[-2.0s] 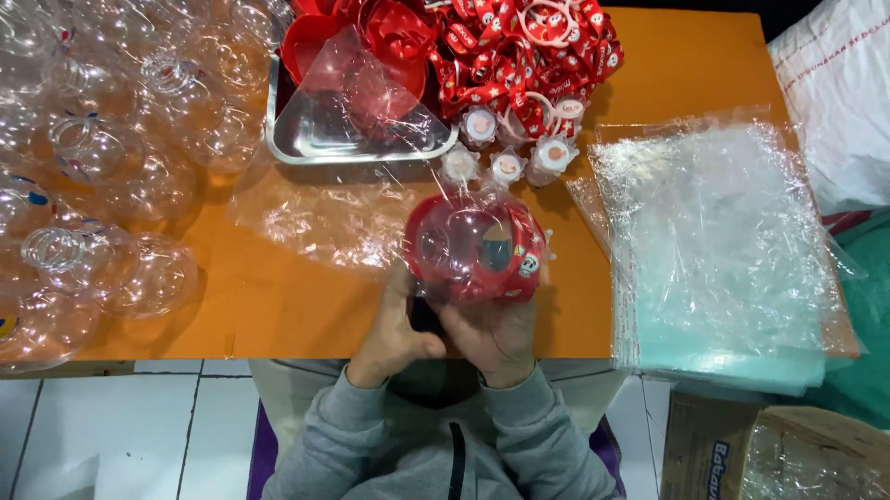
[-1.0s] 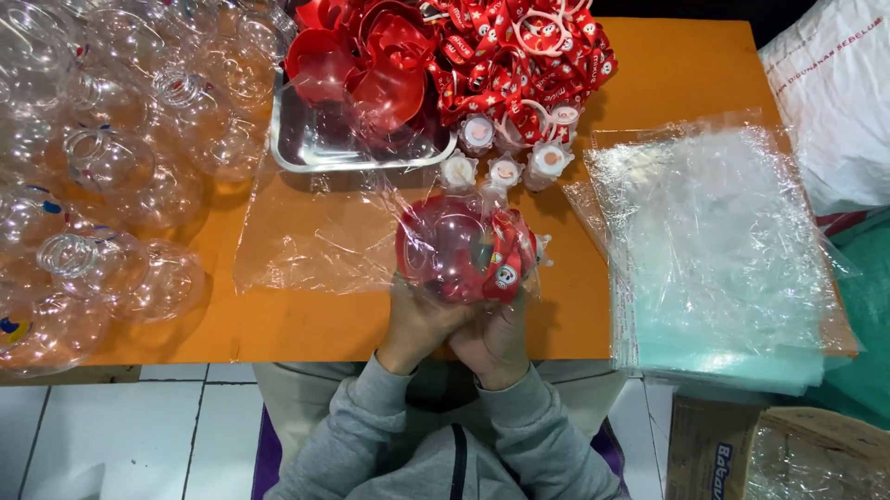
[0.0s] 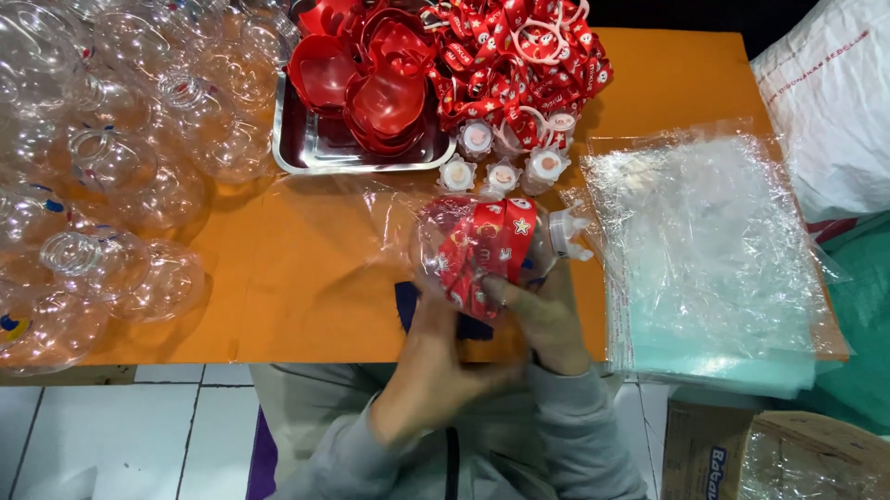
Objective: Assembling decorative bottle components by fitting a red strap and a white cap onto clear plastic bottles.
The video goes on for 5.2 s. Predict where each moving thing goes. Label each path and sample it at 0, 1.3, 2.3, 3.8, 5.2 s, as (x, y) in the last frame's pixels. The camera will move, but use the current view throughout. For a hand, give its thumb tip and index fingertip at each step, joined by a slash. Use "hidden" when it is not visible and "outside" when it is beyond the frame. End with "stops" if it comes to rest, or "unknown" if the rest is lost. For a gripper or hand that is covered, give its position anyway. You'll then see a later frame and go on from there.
clear bottle with red strap and white cap: (489, 250) (452, 247) (436, 247) (437, 278) (429, 289)
clear plastic bag: (452, 243) (455, 257) (440, 261) (437, 278) (428, 283)
left hand: (523, 359)/(487, 269) (472, 277)/(458, 202) (456, 254)/(444, 204) (446, 264)/(452, 210) (406, 232)/(416, 231)
right hand: (481, 280)/(500, 214) (484, 291)/(469, 181) (458, 293)/(468, 261) (458, 248)/(464, 249) (438, 281)/(450, 256)

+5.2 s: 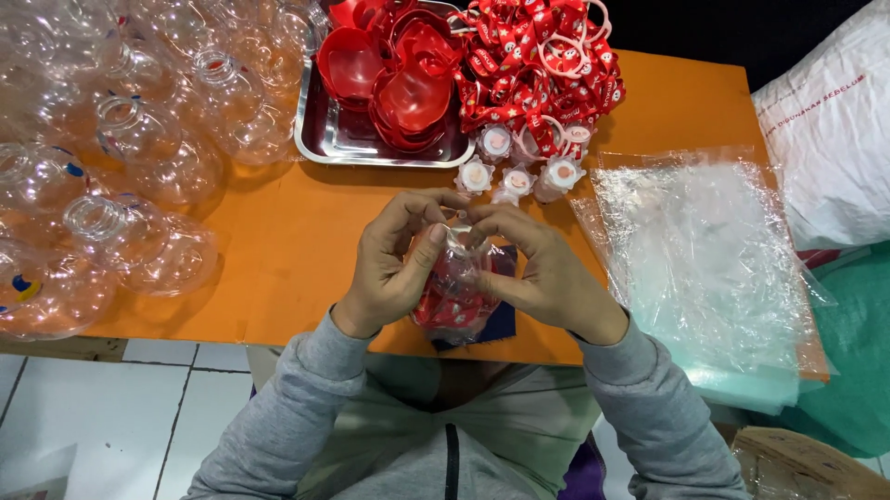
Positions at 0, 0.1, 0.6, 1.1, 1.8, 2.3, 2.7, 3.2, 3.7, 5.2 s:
clear bottle with red strap and white cap: (453, 281) (453, 285) (425, 290) (417, 298) (425, 252) (420, 243) (406, 253) (405, 262) (407, 252) (402, 281)
clear plastic bag: (453, 275) (453, 279) (425, 287) (417, 295) (425, 244) (420, 236) (412, 240) (411, 251) (405, 236) (399, 273)
left hand: (438, 223)/(446, 223) (448, 229)/(446, 215) (423, 257)/(420, 252) (392, 251)/(402, 256) (428, 260)/(403, 244) (463, 283)/(453, 252) (445, 301)/(379, 172) (373, 299)/(358, 201) (338, 217)/(343, 212) (403, 197)/(409, 201)
right hand: (461, 274)/(474, 250) (461, 270)/(469, 253) (427, 304)/(434, 287) (424, 313)/(425, 297) (434, 240)/(445, 210) (455, 235)/(466, 220) (420, 255)/(414, 224) (451, 253)/(459, 217) (486, 180)/(479, 176) (389, 308)/(405, 260)

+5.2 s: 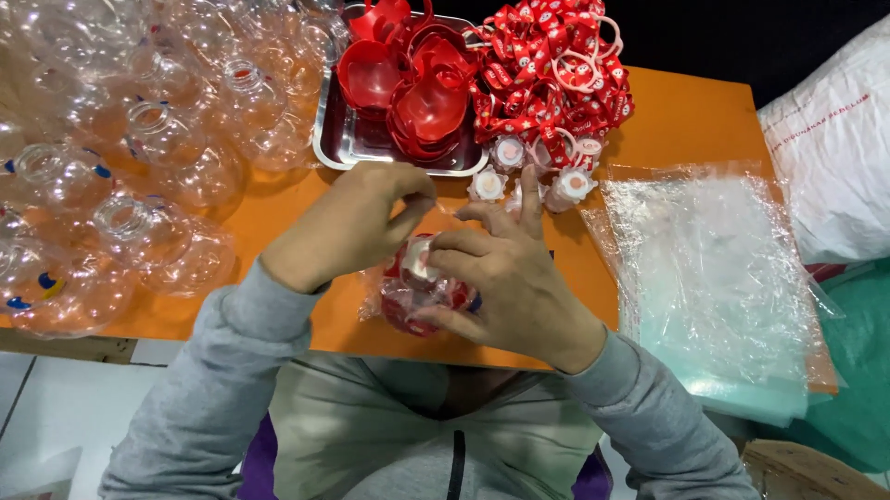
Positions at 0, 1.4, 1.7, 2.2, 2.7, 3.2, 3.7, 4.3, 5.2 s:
clear bottle with red strap and white cap: (424, 285) (417, 272) (411, 272) (415, 276) (417, 277) (431, 276) (432, 277) (434, 276) (426, 274)
clear plastic bag: (420, 278) (417, 261) (411, 260) (411, 262) (417, 268) (429, 265) stops
left hand: (425, 204)/(430, 207) (435, 287)/(411, 246) (421, 290)/(410, 239) (392, 290)/(381, 247) (365, 259)/(374, 255) (377, 286)/(379, 254) (386, 272)/(379, 230) (381, 247)/(370, 253) (378, 236)/(371, 258)
right hand: (412, 311)/(427, 264) (430, 258)/(427, 257) (430, 256)/(430, 261) (464, 256)/(455, 248) (483, 221)/(477, 236) (490, 225)/(483, 233) (486, 234)/(480, 231) (492, 227)/(485, 232) (476, 217)/(485, 237)

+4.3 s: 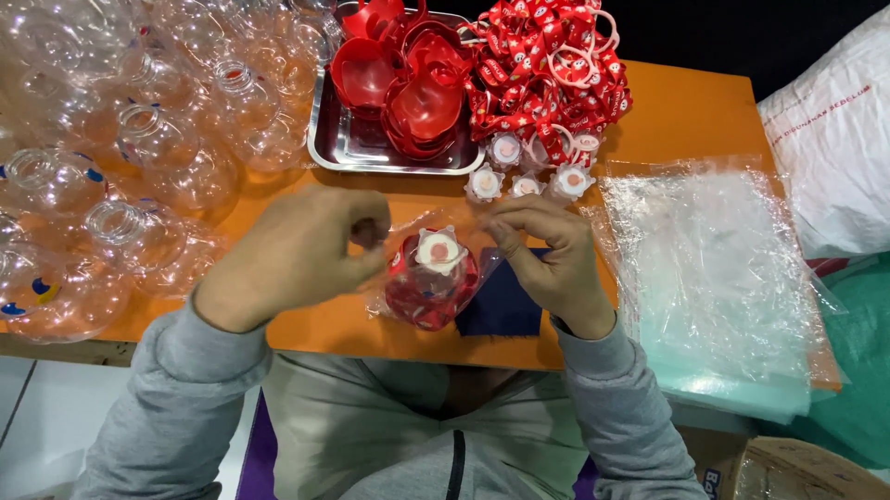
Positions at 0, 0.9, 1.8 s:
left hand: (378, 247)/(367, 253) (374, 236)/(368, 259) (435, 326)/(409, 237)
right hand: (490, 226)/(483, 230) (474, 215)/(483, 235) (426, 309)/(449, 236)

